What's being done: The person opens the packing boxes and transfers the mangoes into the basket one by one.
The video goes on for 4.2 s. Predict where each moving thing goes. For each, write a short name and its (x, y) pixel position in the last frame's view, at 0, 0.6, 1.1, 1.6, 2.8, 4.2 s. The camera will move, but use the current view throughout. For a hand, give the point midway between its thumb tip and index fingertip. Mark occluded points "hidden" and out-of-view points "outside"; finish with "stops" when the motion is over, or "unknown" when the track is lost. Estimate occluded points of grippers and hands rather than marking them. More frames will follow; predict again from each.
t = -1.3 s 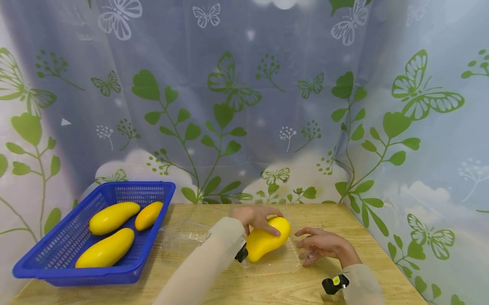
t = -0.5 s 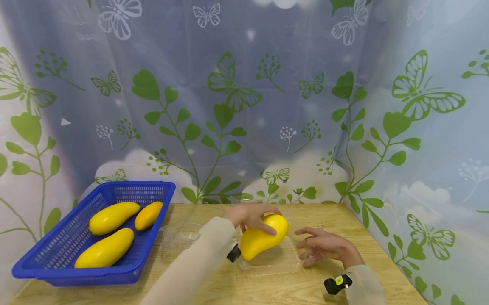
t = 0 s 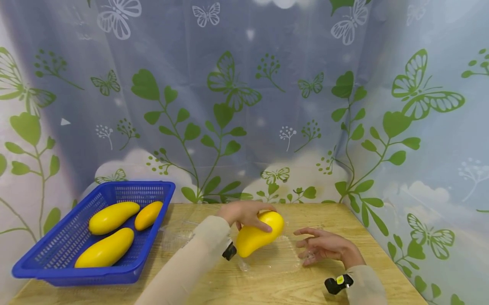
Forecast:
large yellow mango: (259, 235) (255, 230) (251, 226) (245, 225) (233, 217) (210, 209)
left hand: (273, 217) (269, 212) (265, 208) (260, 207) (247, 199) (223, 191)

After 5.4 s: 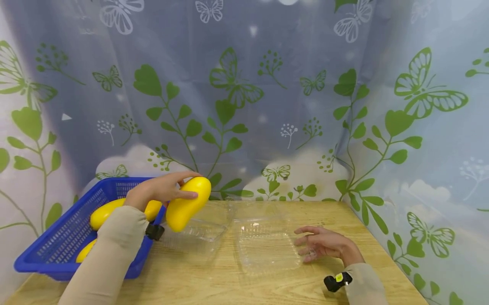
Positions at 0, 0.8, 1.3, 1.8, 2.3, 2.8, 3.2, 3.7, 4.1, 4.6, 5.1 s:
large yellow mango: (188, 204) (172, 201) (160, 201) (146, 203) (143, 208) (140, 215) (137, 221) (135, 228) (135, 231) (136, 236) (136, 236)
left hand: (202, 184) (189, 181) (177, 180) (164, 181) (161, 188) (158, 194) (157, 199) (156, 205) (156, 208) (150, 215) (150, 216)

